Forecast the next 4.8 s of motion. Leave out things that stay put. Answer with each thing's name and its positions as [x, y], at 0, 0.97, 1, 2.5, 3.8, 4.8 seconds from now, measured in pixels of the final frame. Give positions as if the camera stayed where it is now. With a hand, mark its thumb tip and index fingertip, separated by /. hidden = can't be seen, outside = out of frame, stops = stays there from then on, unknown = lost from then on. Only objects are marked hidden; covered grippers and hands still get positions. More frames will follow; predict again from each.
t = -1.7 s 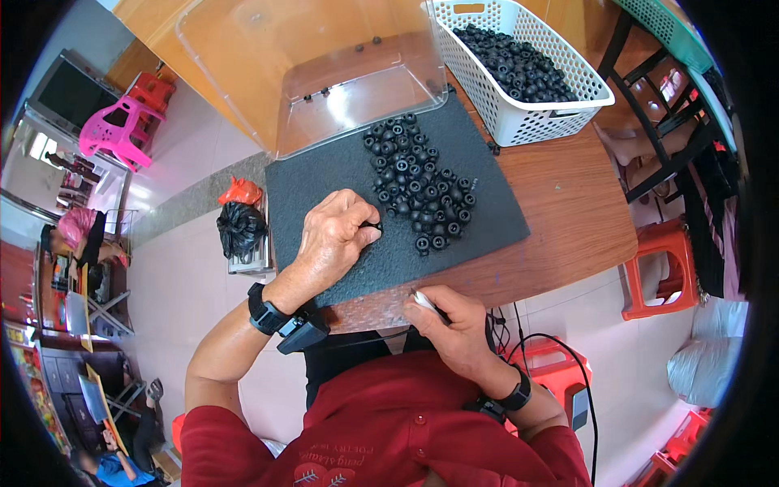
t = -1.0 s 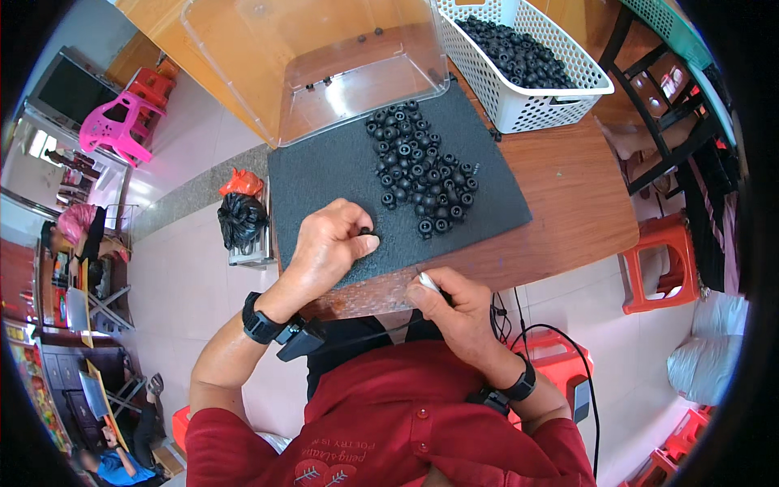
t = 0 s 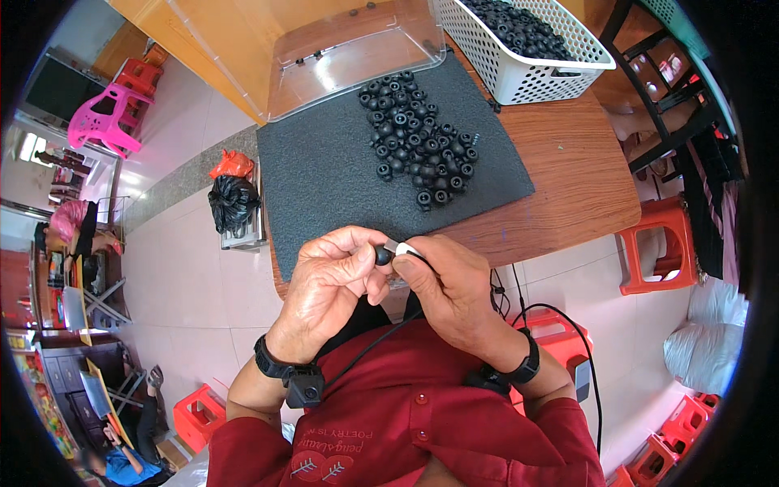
white craft knife: [408, 251] [411, 263] [412, 263] [430, 267] [432, 260] [431, 254]
round black plastic part: [382, 256] [389, 267] [390, 267] [395, 269] hidden hidden
round black plastic part: [385, 172] [385, 172] [385, 172] [385, 172] [380, 168] [370, 217]
left hand: [360, 249]/[380, 245] [369, 258]/[391, 257] [369, 258]/[391, 257] [376, 258]/[393, 265] [380, 185]/[366, 169] [363, 225]/[371, 220]
right hand: [397, 267]/[399, 265] [395, 280]/[420, 250] [395, 279]/[420, 251] [405, 274]/[411, 271] [409, 271]/[411, 261] [408, 265]/[409, 262]

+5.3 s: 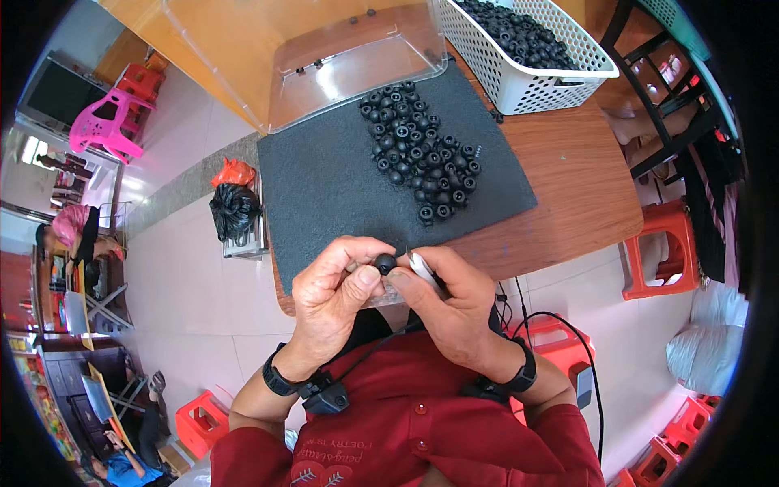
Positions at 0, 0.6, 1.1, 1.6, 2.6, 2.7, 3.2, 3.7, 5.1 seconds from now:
round black plastic part: [385, 263] [380, 271] [380, 277] [385, 284] [382, 275] [383, 275] [387, 276] stops
left hand: [369, 276]/[379, 261] [366, 279]/[380, 263] [363, 285]/[383, 273] [382, 294]/[384, 275] [373, 281]/[385, 264] [374, 281]/[387, 264] [377, 283]/[387, 267] stops
right hand: [393, 283]/[400, 273] [401, 283]/[405, 279] [398, 285]/[402, 290] [395, 293]/[400, 288] [401, 288]/[407, 283] [399, 291]/[408, 282] [394, 297]/[416, 273] [393, 295]/[420, 268] [396, 294]/[408, 284]

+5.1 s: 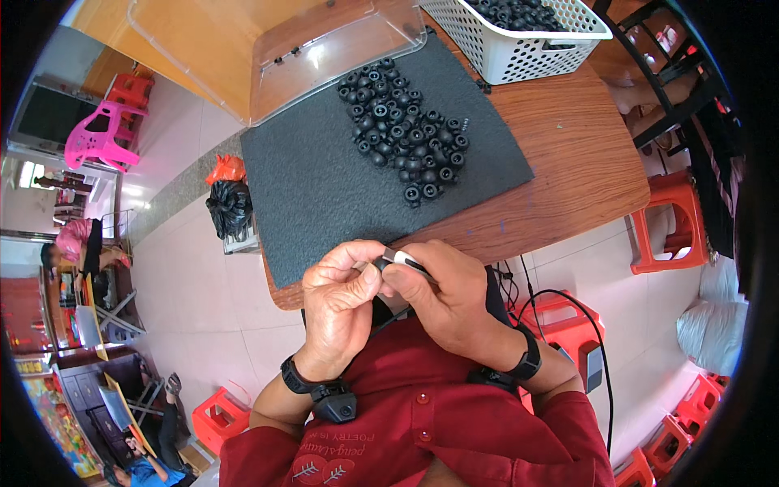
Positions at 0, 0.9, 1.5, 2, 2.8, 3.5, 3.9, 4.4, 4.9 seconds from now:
white craft knife: [408, 262] [427, 255] [426, 253] [427, 255] [426, 254] [423, 253] [422, 242] [402, 249] [406, 256]
round black plastic part: [381, 264] [424, 82] hidden hidden hidden hidden hidden hidden hidden
round black plastic part: hidden hidden hidden hidden [369, 177] [359, 190] [351, 211] [370, 260] [372, 264]
left hand: [366, 277]/[375, 255] [408, 76]/[413, 85] [343, 71]/[347, 67] [369, 141]/[376, 103] [364, 193]/[367, 172] [359, 204]/[358, 187] [357, 231]/[349, 212] [374, 277]/[367, 251] [369, 282]/[364, 253]
right hand: [384, 282]/[398, 271] [406, 261]/[405, 260] [406, 264]/[406, 259] [405, 266]/[405, 258] [407, 267]/[408, 257] [405, 267]/[406, 257] [410, 261]/[408, 257] [379, 268]/[383, 270] [383, 274]/[384, 278]

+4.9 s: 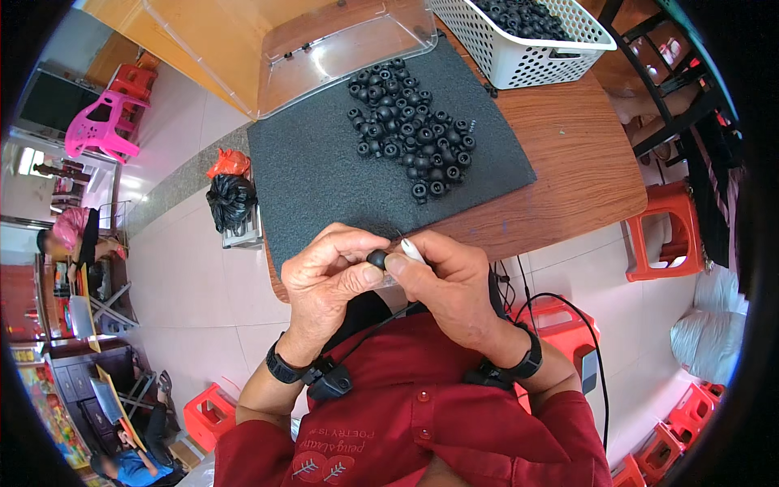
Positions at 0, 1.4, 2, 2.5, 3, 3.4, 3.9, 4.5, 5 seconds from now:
white craft knife: [413, 251] [407, 254] [414, 264] [413, 276] [432, 256] [428, 263] [431, 262] stops
round black plastic part: [379, 258] [385, 259] [389, 267] [392, 267] [389, 262] [394, 267] [383, 191] hidden hidden
left hand: [376, 276]/[371, 248] [376, 274]/[378, 248] [373, 273]/[383, 256] [373, 270]/[388, 263] [375, 267]/[390, 253] [382, 272]/[394, 258] [370, 180]/[382, 188] outside/[388, 0] [351, 164]/[345, 151]
right hand: [390, 268]/[390, 273] [405, 266]/[404, 274] [388, 287]/[418, 276] [389, 290]/[421, 278] [408, 271]/[415, 264] [403, 276]/[407, 272] [408, 272]/[410, 261] stops

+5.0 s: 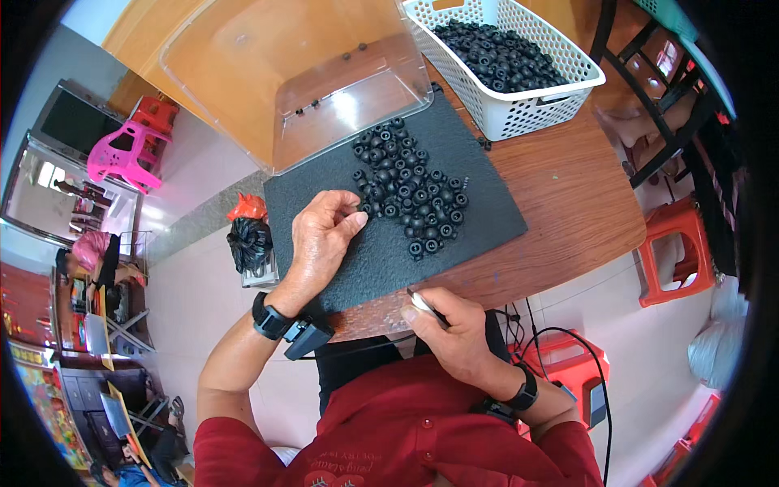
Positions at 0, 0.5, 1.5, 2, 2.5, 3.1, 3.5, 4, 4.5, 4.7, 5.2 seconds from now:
white craft knife: [425, 307] [424, 308] [426, 303] [417, 303] [411, 307] [413, 306] [404, 304] [404, 307] [411, 320] [410, 321] [426, 308]
round black plastic part: [364, 209] [364, 224] [363, 259] [370, 300] [383, 315] [377, 306] [382, 309] [383, 311] [387, 321] [388, 318] [385, 310]
left hand: [357, 220]/[351, 209] [355, 237]/[349, 224] [367, 275]/[361, 256] [367, 315]/[368, 292] [387, 331]/[378, 309] [371, 316]/[374, 296] [373, 319]/[378, 298] [374, 318]/[379, 299] [373, 327]/[386, 311] [373, 322]/[388, 310] [377, 318]/[386, 301]
right hand: [404, 319]/[408, 307] [404, 320]/[407, 306] [407, 318]/[406, 309] [395, 317]/[398, 311] [390, 323]/[393, 322] [395, 321]/[399, 316] [397, 318]/[402, 313] [394, 324]/[407, 321] [387, 337]/[418, 323] [390, 336]/[419, 323] [399, 322]/[412, 315]

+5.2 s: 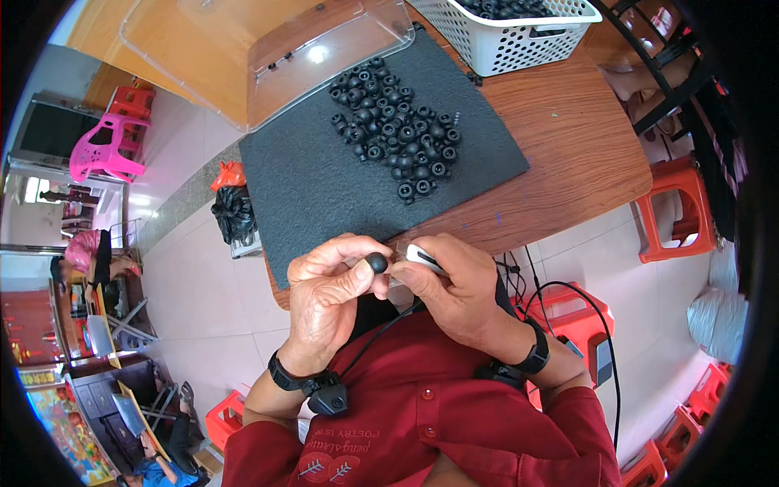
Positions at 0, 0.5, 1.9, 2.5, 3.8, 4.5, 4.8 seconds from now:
white craft knife: [422, 258] [419, 262] [428, 252] [427, 252] [426, 251] [407, 247] [397, 250]
round black plastic part: [338, 121] [338, 121] [338, 121] [326, 133] [329, 199] [360, 243] [367, 251]
left hand: [368, 273]/[376, 253] [375, 278]/[385, 256] [306, 127]/[314, 111] [312, 139]/[317, 129] [313, 202]/[324, 193] [347, 250]/[358, 229] [352, 260]/[366, 236]
right hand: [393, 277]/[408, 267] [390, 278]/[395, 272] [402, 267]/[407, 257] [404, 268]/[405, 258] [404, 266]/[406, 258] [402, 265]/[398, 261] [391, 266]/[391, 262]

